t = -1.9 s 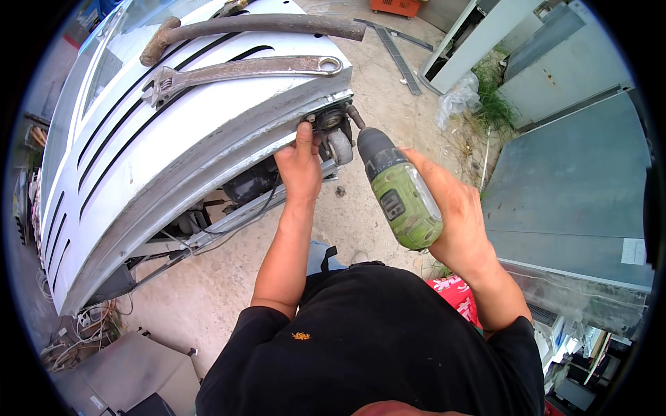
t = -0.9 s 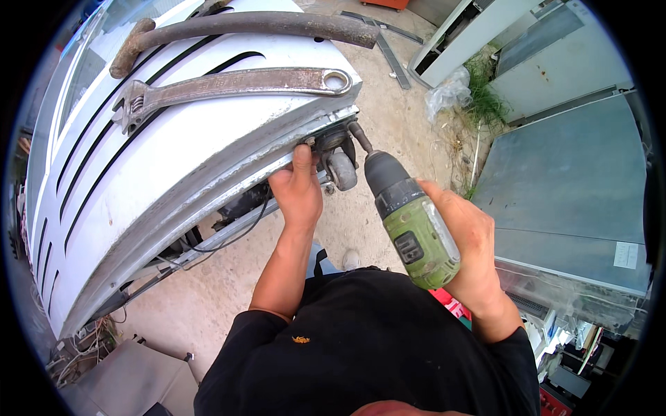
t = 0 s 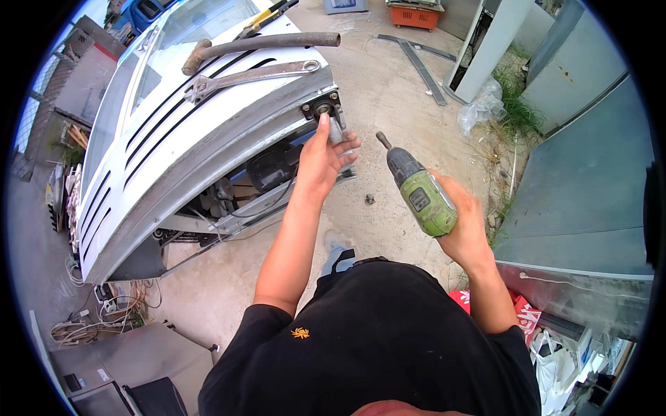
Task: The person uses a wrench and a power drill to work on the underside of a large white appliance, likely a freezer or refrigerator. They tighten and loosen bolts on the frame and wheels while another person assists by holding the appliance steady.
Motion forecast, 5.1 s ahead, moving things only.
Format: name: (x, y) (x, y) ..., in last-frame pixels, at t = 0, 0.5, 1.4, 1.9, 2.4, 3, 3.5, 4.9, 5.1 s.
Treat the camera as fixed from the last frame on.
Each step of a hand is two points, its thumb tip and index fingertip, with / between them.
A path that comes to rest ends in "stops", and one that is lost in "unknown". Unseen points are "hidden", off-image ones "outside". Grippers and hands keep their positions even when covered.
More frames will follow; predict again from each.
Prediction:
green cordless drill: (420, 193) (451, 212) (435, 222) (389, 264) (137, 195) (133, 175) stops
T-handle socket wrench: hidden (234, 311) (234, 311) (234, 311) (246, 298) (280, 292) (378, 228) (402, 164) (409, 154)
left hand: (320, 116)/(344, 126) (324, 110)/(341, 120) (352, 211)/(345, 208) (300, 298)/(303, 306) (247, 313)/(244, 315) (274, 308)/(269, 310) (334, 223)/(325, 216) (407, 192)/(400, 178) (410, 183)/(404, 167)
right hand: (428, 211)/(427, 173) (447, 228)/(453, 209) (431, 238)/(430, 228) (393, 277)/(390, 264) (173, 188)/(141, 163) (227, 279)/(214, 256) (412, 233)/(414, 231) (409, 175)/(421, 162) (415, 164)/(422, 155)

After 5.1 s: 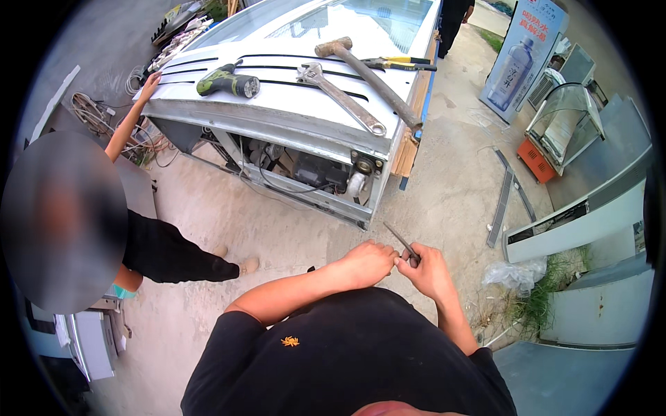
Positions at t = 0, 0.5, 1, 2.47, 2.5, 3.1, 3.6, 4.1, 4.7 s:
large adjustable wrench: (341, 97) (333, 98) (285, 111) (362, 248) stops
T-handle socket wrench: (404, 253) (451, 257) (435, 266) (413, 254) (413, 253) (407, 253) (432, 259) (430, 263) (388, 282)
left hand: (385, 272)/(393, 258) (349, 97)/(314, 85) (292, 127)/(279, 127) (370, 241)/(370, 248) stops
right hand: (397, 263)/(410, 263) (447, 261)/(451, 263) (440, 265)/(442, 268) (422, 253)/(428, 259) (422, 253)/(427, 259) (418, 252)/(423, 257) (458, 247)/(456, 254) (453, 261)/(452, 260) (396, 268)/(392, 263)

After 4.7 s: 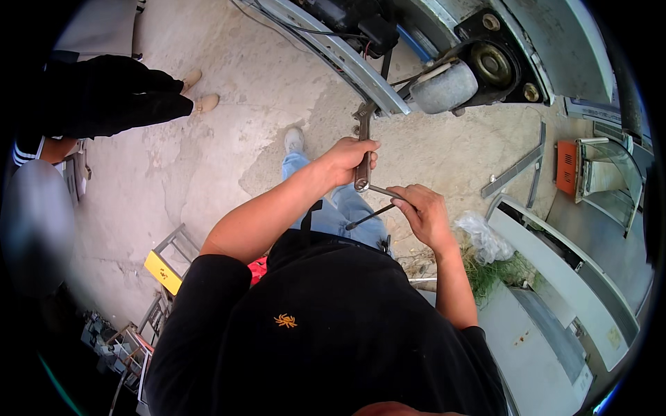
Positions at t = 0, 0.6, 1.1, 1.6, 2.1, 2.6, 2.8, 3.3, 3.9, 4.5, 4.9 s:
large adjustable wrench: (363, 146) (360, 145) (359, 138) (356, 139) (355, 144) (363, 142) (358, 140) (370, 138) (373, 140) (388, 139) (391, 140)
T-handle socket wrench: (377, 213) (370, 215) (367, 192) (365, 188) (351, 228) (362, 226) (359, 223) (378, 220) (386, 218) (403, 225) (397, 221)
left hand: (379, 143)/(375, 149) (373, 145)/(368, 153) (362, 165)/(360, 160) (357, 165)/(360, 161) (357, 171)/(365, 162) (376, 169)/(362, 175) (367, 168)/(349, 182) (387, 168)/(375, 191) (390, 163)/(385, 185) (418, 167)/(411, 185) (408, 159)/(402, 185)
right hand: (397, 203)/(394, 192) (373, 196)/(372, 185) (368, 188)/(378, 179) (369, 175)/(362, 165) (358, 177)/(352, 186) (384, 174)/(388, 174) (373, 170)/(376, 171) (395, 168)/(388, 174) (394, 164)/(391, 171) (419, 167)/(408, 176) (416, 163)/(403, 176)

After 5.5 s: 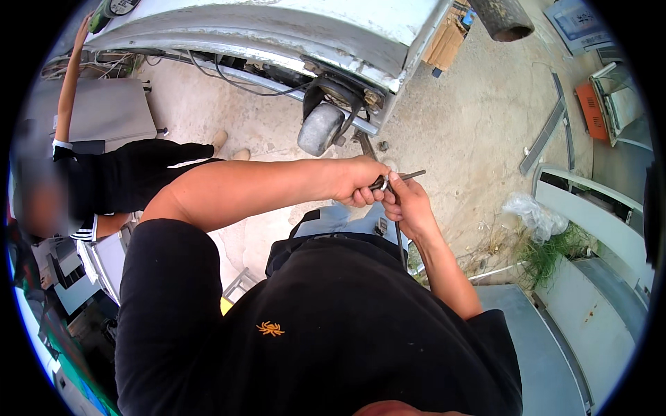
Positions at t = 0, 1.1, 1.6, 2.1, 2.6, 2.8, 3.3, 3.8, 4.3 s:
large adjustable wrench: (370, 159) (377, 159) (369, 166) (363, 170) (364, 167) (362, 167) (361, 168) (362, 167) (370, 163)
T-handle socket wrench: (398, 227) (416, 229) (403, 237) (392, 243) (395, 242) (393, 241) (389, 243) (393, 239) (404, 233)
left hand: (390, 174)/(389, 197) (405, 173)/(407, 197) (356, 132)/(360, 147) (360, 119)/(363, 119) (360, 119)/(363, 119) (359, 118)/(364, 117) (360, 118)/(365, 117) (375, 188)/(374, 208) (396, 185)/(393, 205)
right hand: (393, 172)/(391, 191) (405, 179)/(402, 196) (385, 189)/(381, 200) (376, 204)/(380, 210) (382, 197)/(378, 207) (379, 197)/(374, 208) (374, 201)/(378, 209) (371, 201)/(380, 204) (392, 188)/(392, 205)

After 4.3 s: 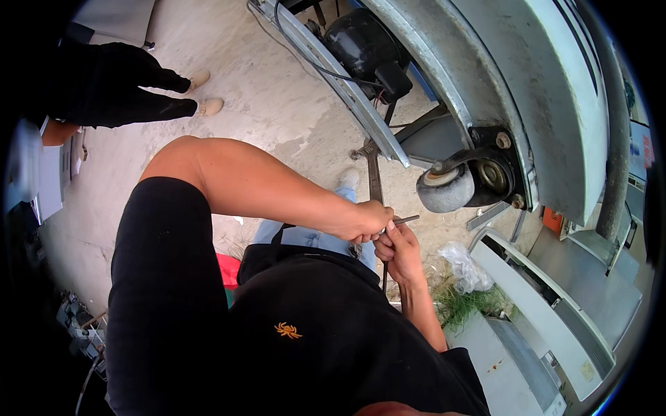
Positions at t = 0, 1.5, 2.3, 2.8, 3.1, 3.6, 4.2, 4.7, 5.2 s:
yellow and black pliers: hidden hidden hidden hidden hidden (600, 83) outside (304, 96) (316, 92)
left hand: (388, 215)/(378, 233) (389, 212)/(375, 233) (402, 212)/(391, 231) (397, 205)/(385, 224) (380, 259)/(374, 232) (597, 96)/(598, 76) unknown
right hand: (390, 220)/(382, 235) (387, 222)/(380, 240) (399, 221)/(393, 237) (388, 217)/(384, 231) (389, 211)/(393, 226) (383, 213)/(389, 230) (379, 222)/(384, 239) stops

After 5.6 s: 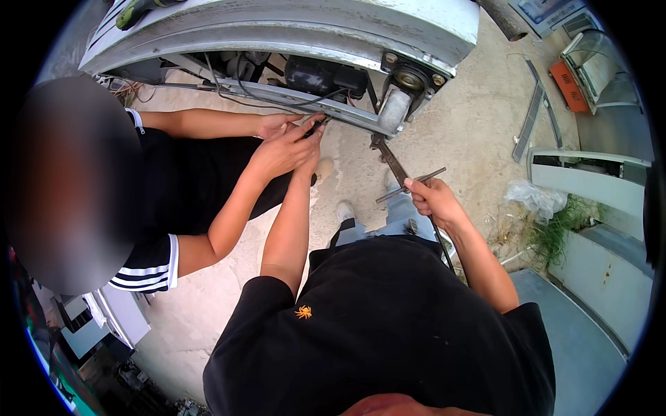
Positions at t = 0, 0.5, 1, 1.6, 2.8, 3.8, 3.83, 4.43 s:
left hand: (313, 127)/(316, 116) (309, 147)/(311, 142) (311, 143)/(319, 132) (309, 139)/(314, 132) (411, 179)/(404, 195) (419, 174)/(419, 195) stops

